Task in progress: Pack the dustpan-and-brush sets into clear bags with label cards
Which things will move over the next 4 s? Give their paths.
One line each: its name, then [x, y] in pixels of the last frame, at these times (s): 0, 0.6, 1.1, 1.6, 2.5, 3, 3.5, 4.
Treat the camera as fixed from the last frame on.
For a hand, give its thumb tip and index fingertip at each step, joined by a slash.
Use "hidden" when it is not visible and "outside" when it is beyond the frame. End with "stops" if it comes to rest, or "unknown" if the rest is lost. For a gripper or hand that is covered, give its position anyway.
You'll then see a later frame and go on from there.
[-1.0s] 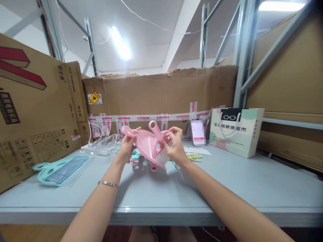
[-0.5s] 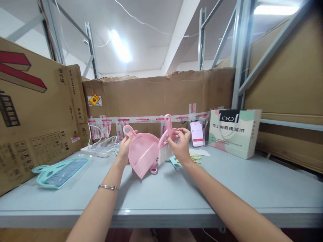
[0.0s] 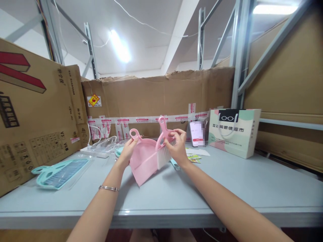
pink dustpan: [144, 159] [143, 160] [144, 161] [141, 164] [139, 164] [139, 163] [143, 157] [147, 156]
pink brush with white bristles: [163, 143] [162, 144] [162, 146] [150, 159] [147, 155] [148, 154] [151, 152] [153, 153]
left hand: [140, 136]/[142, 137] [140, 137]/[142, 138] [142, 138]/[143, 138] [143, 139]/[146, 140] [148, 143]/[151, 136] [148, 142]/[150, 135] [150, 145]/[151, 135] [151, 145]/[154, 138]
right hand: [165, 139]/[168, 137] [162, 140]/[165, 138] [163, 141]/[166, 139] [150, 153]/[152, 150] [148, 153]/[150, 146] [154, 148]/[151, 146] [154, 147]/[157, 147] [154, 144]/[150, 142]

